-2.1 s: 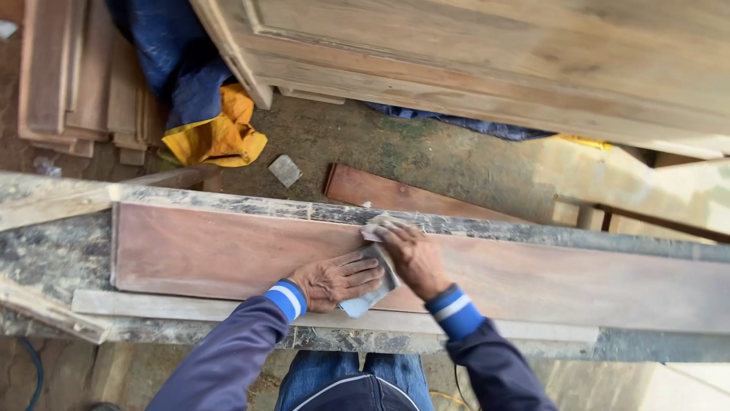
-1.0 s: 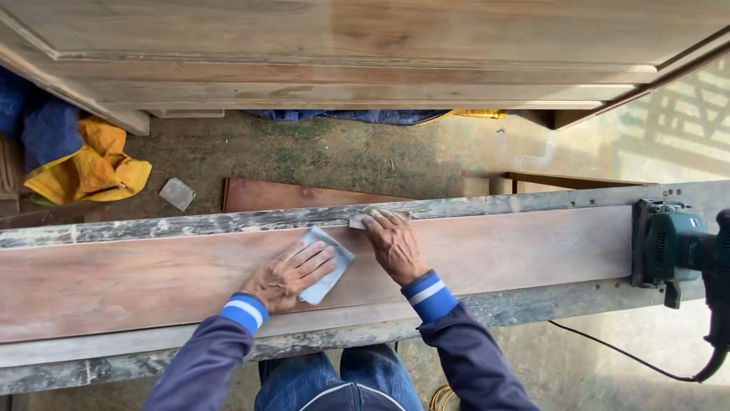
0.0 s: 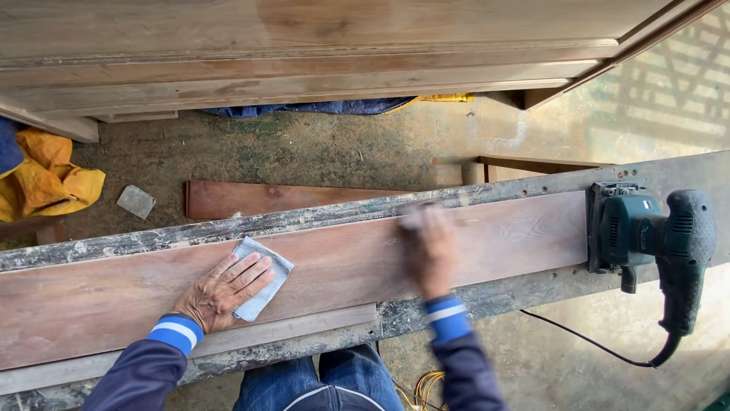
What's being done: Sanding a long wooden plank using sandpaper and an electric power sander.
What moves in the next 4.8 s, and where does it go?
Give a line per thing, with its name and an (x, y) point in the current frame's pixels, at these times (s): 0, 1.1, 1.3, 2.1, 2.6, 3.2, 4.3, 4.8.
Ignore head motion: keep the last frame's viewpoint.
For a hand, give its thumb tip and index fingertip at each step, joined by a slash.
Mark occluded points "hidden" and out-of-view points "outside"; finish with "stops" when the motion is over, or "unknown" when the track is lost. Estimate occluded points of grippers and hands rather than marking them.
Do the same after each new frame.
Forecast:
light blue sandpaper sheet: (259, 280) (175, 285) (179, 285) (170, 281) (167, 281) (326, 259) (94, 284) (88, 286)
folded gray-brown sandpaper: (422, 218) (429, 233) (239, 265) (352, 244) (320, 234) (397, 275) (342, 244) (313, 239)
left hand: (260, 311)/(272, 272) (175, 311)/(186, 278) (182, 314)/(191, 280) (161, 309)/(177, 273) (159, 306)/(173, 272) (312, 284)/(328, 252) (126, 302)/(101, 266) (121, 305)/(95, 267)
right hand: (432, 234)/(424, 212) (418, 238)/(419, 222) (263, 275)/(244, 248) (330, 247)/(326, 229) (300, 240)/(304, 225) (381, 279)/(392, 265) (332, 252)/(345, 238) (298, 245)/(307, 228)

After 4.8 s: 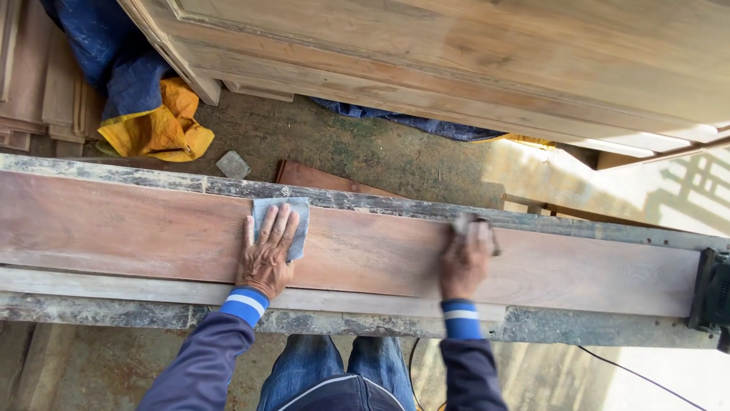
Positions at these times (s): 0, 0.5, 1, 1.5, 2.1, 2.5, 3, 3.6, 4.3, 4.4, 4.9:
light blue sandpaper sheet: (281, 228) (282, 228) (281, 228) (276, 225) (298, 225) (497, 237) (491, 232) (490, 234) (495, 233) stops
folded gray-brown sandpaper: (474, 233) (488, 242) (509, 240) (520, 295) (566, 297) (559, 279) (609, 281) (622, 253) (685, 229) (716, 231) (662, 225)
left hand: (296, 253)/(296, 213) (295, 258)/(295, 215) (295, 259)/(296, 216) (295, 258)/(295, 213) (318, 251)/(319, 213) (485, 259)/(515, 228) (486, 262)/(513, 228) (489, 260)/(510, 227) (493, 260)/(515, 225) (497, 261)/(519, 227) (489, 258)/(515, 226)
right hand: (457, 235)/(471, 222) (464, 241)/(475, 229) (474, 241)/(477, 223) (486, 294)/(497, 281) (537, 290)/(552, 278) (540, 285)/(552, 267) (599, 283)/(614, 271) (611, 258)/(622, 242) (659, 232)/(666, 216) (689, 227)/(702, 221) (633, 230)/(645, 213)

